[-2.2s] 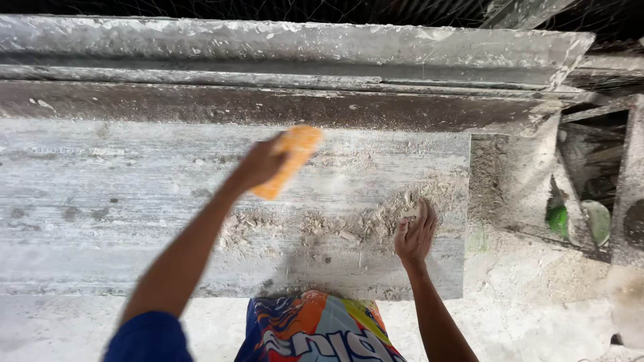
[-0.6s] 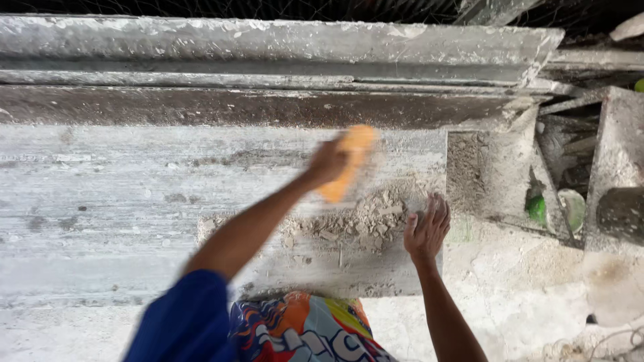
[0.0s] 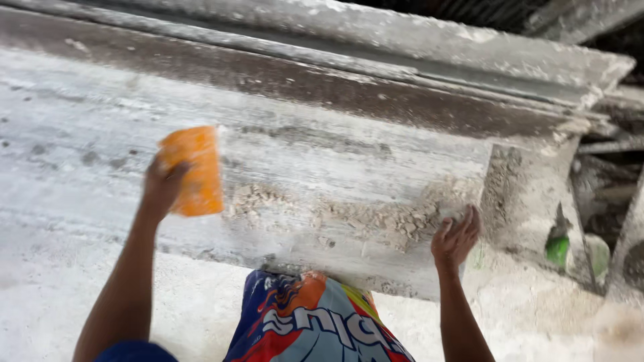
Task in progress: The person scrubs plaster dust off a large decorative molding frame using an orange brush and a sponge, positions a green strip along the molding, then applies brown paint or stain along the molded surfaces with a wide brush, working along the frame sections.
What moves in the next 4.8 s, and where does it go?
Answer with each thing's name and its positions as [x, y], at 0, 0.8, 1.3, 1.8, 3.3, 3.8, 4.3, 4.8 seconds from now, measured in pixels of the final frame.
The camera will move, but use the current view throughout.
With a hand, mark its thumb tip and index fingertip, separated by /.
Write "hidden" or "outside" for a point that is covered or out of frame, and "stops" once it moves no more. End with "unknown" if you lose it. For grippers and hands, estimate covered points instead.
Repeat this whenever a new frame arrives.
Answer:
orange plastic scraper: [193, 171] [183, 211] [351, 245] [302, 254] [352, 256] [408, 275] [351, 211] [250, 208]
pile of plaster crumbs: [377, 214] [377, 214] [407, 223] [415, 216] [415, 216] [421, 215] [435, 231] [449, 245]
left hand: [193, 163]/[192, 155] [182, 203]/[181, 188] [315, 251]/[333, 242] [291, 263]/[300, 263] [345, 271]/[357, 272] [406, 284]/[412, 282] [338, 228]/[330, 210] [251, 196]/[239, 179]
right hand: [450, 215]/[472, 203] [412, 255]/[406, 251] [389, 292]/[390, 282] [387, 303]/[387, 293] [395, 335]/[397, 322] [436, 310]/[433, 298] [479, 274]/[467, 271] [465, 241]/[459, 236]

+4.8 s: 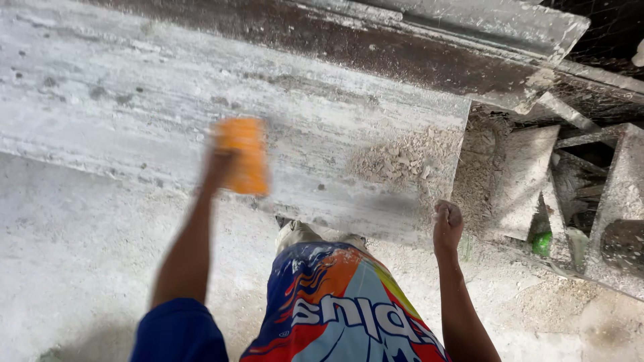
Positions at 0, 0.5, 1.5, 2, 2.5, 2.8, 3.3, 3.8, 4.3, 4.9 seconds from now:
orange plastic scraper: [243, 156] [324, 165] [386, 180] [409, 177] [442, 207] [476, 200] [375, 188] [400, 189] [418, 189] [443, 191]
pile of plaster crumbs: [408, 159] [408, 159] [451, 183] [469, 209] hidden hidden hidden hidden hidden hidden
left hand: [245, 142]/[234, 128] [324, 153]/[309, 134] [390, 171]/[384, 149] [390, 179]/[398, 171] [451, 215]/[446, 219] [440, 202]/[464, 204] [373, 199]/[381, 194] [396, 198]/[403, 193] [415, 200]/[417, 197] [447, 201]/[455, 192]
right hand: [443, 201]/[439, 198] [453, 209]/[460, 205] [441, 213]/[442, 209] [448, 213]/[441, 206] [471, 237]/[451, 229] [467, 224]/[455, 225] [443, 209]/[428, 209] [445, 214]/[426, 217] [448, 216]/[431, 219] [452, 218]/[433, 220]

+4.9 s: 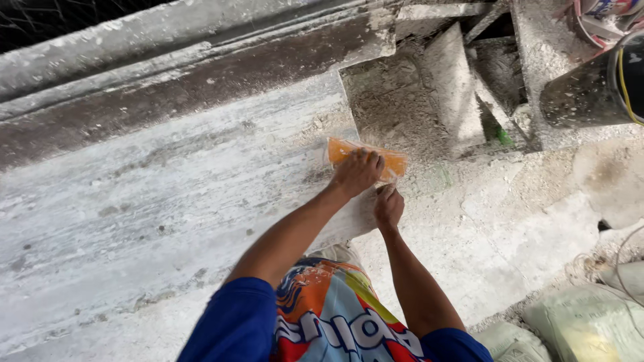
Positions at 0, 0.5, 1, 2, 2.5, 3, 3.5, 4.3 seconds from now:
orange plastic scraper: [366, 161] [234, 195] [323, 143] [146, 161] [368, 86] [293, 110] [360, 148] [178, 343]
left hand: [375, 168]/[377, 156] [237, 209]/[254, 200] [323, 154]/[333, 153] [177, 160]/[169, 159] [354, 97]/[354, 95] [304, 114]/[308, 94] [371, 148]/[365, 139] [170, 349]/[165, 340]
right hand: [390, 179]/[379, 187] [380, 181]/[377, 184] [387, 186]/[383, 194] [384, 190]/[381, 197] [380, 185]/[377, 193] [381, 187]/[377, 194] [380, 167]/[378, 172] [212, 252]/[216, 245]

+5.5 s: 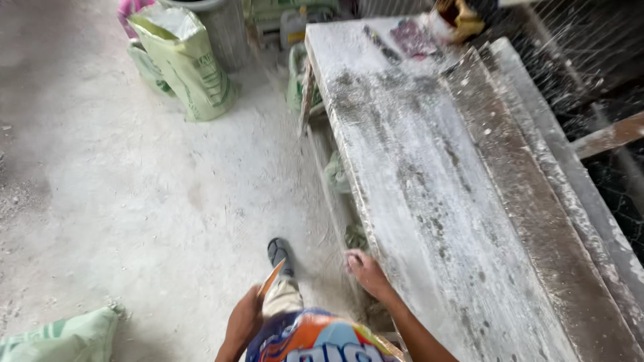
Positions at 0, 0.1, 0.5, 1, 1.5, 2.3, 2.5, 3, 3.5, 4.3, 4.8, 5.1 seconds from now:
orange plastic scraper: [271, 279] [278, 242] [307, 102] [319, 58] [340, 23] [399, 32] stops
black-handled putty knife: [381, 43] [381, 43] [381, 43] [381, 43] [386, 45] [395, 65] [401, 59] [376, 58] [413, 50] [409, 44] stops
long ornate brown cornice mold: [528, 206] [528, 206] [528, 206] [528, 206] [528, 206] [528, 206] [528, 206] [528, 206] [528, 206] [528, 206] [524, 260] [479, 272]
left hand: [261, 296]/[262, 288] [266, 259]/[267, 250] [293, 119]/[294, 117] [310, 68]/[309, 68] [332, 31]/[334, 31] [398, 37]/[399, 41] [400, 41]/[398, 54] [370, 70]/[362, 78] [399, 72]/[413, 63] [473, 116]/[501, 108] [446, 120]/[454, 115] [415, 130]/[411, 131]
right hand: [351, 260]/[346, 256] [340, 239]/[335, 236] [340, 177]/[337, 176] [366, 114]/[365, 112] [373, 69]/[382, 73] [377, 101]/[380, 100] [381, 93]/[385, 93] [358, 86]/[366, 89] [368, 106]/[374, 114] [393, 176]/[403, 184] [432, 275]/[431, 279] [485, 303]/[477, 296]

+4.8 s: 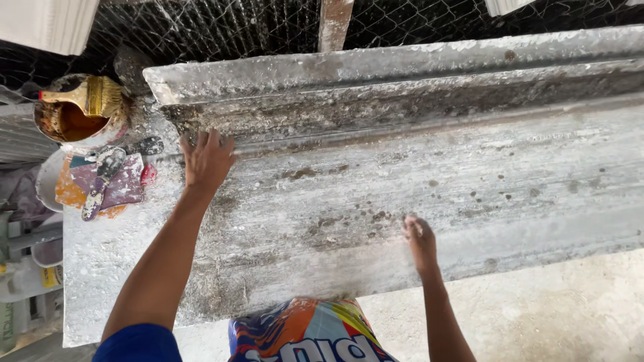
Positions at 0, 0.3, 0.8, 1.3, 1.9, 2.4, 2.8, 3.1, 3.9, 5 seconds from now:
long ornate brown cornice mold: [413, 129] [410, 165] [406, 231] [382, 259] [395, 270] [402, 268] [410, 257] [409, 254] [507, 256] [507, 256]
long smooth brown cornice mold: [413, 104] [413, 104] [413, 104] [413, 104] [413, 104] [413, 104] [413, 104] [413, 104] [413, 104] [417, 152]
left hand: [235, 155]/[230, 144] [243, 195]/[242, 200] [238, 291]/[234, 279] [193, 303]/[189, 292] [266, 310]/[262, 306] [252, 293]/[240, 272] [203, 283]/[199, 285] [209, 284]/[208, 284] [293, 246]/[297, 213] [288, 198]/[286, 194]
right hand: [409, 218]/[407, 212] [444, 180]/[430, 175] [446, 226]/[430, 230] [405, 260]/[391, 260] [443, 285]/[444, 288] [399, 285]/[423, 282] [383, 274]/[417, 273] [388, 271]/[419, 271] [302, 212]/[292, 209] [486, 158]/[474, 163]

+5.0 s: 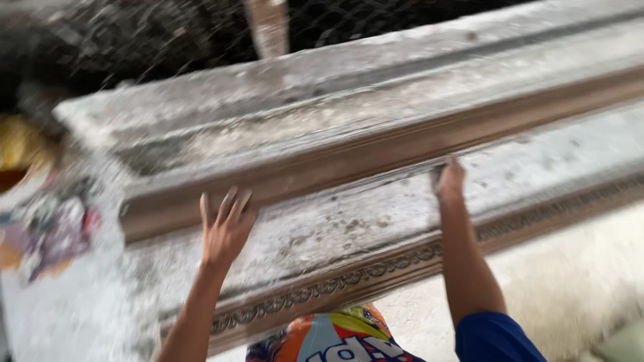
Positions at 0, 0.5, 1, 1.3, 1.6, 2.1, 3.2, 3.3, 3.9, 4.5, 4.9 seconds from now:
long smooth brown cornice mold: [382, 151] [407, 194] [403, 196] [403, 199] [404, 195] [400, 194] [349, 208] [338, 210] [329, 215] stops
long green cornice mold: [362, 106] [362, 106] [362, 106] [362, 106] [362, 106] [362, 106] [362, 106] [362, 106] [283, 133] [343, 177] [378, 152]
left hand: [252, 217]/[249, 213] [227, 263]/[224, 255] [263, 271]/[265, 258] [260, 267]/[262, 264] [255, 265]/[256, 265] [227, 255]/[212, 237] [178, 253]/[173, 253] [166, 245]/[157, 242] [160, 160]/[160, 155] [182, 244]/[162, 218] [206, 222]/[197, 194]
right hand: [456, 146]/[445, 152] [437, 201]/[425, 202] [462, 195]/[452, 205] [461, 198]/[447, 209] [452, 197]/[437, 209] [430, 197]/[448, 193] [379, 211]/[405, 197] [373, 210]/[393, 195] [316, 151]/[329, 141] [338, 175]/[346, 180] [328, 152]/[340, 162]

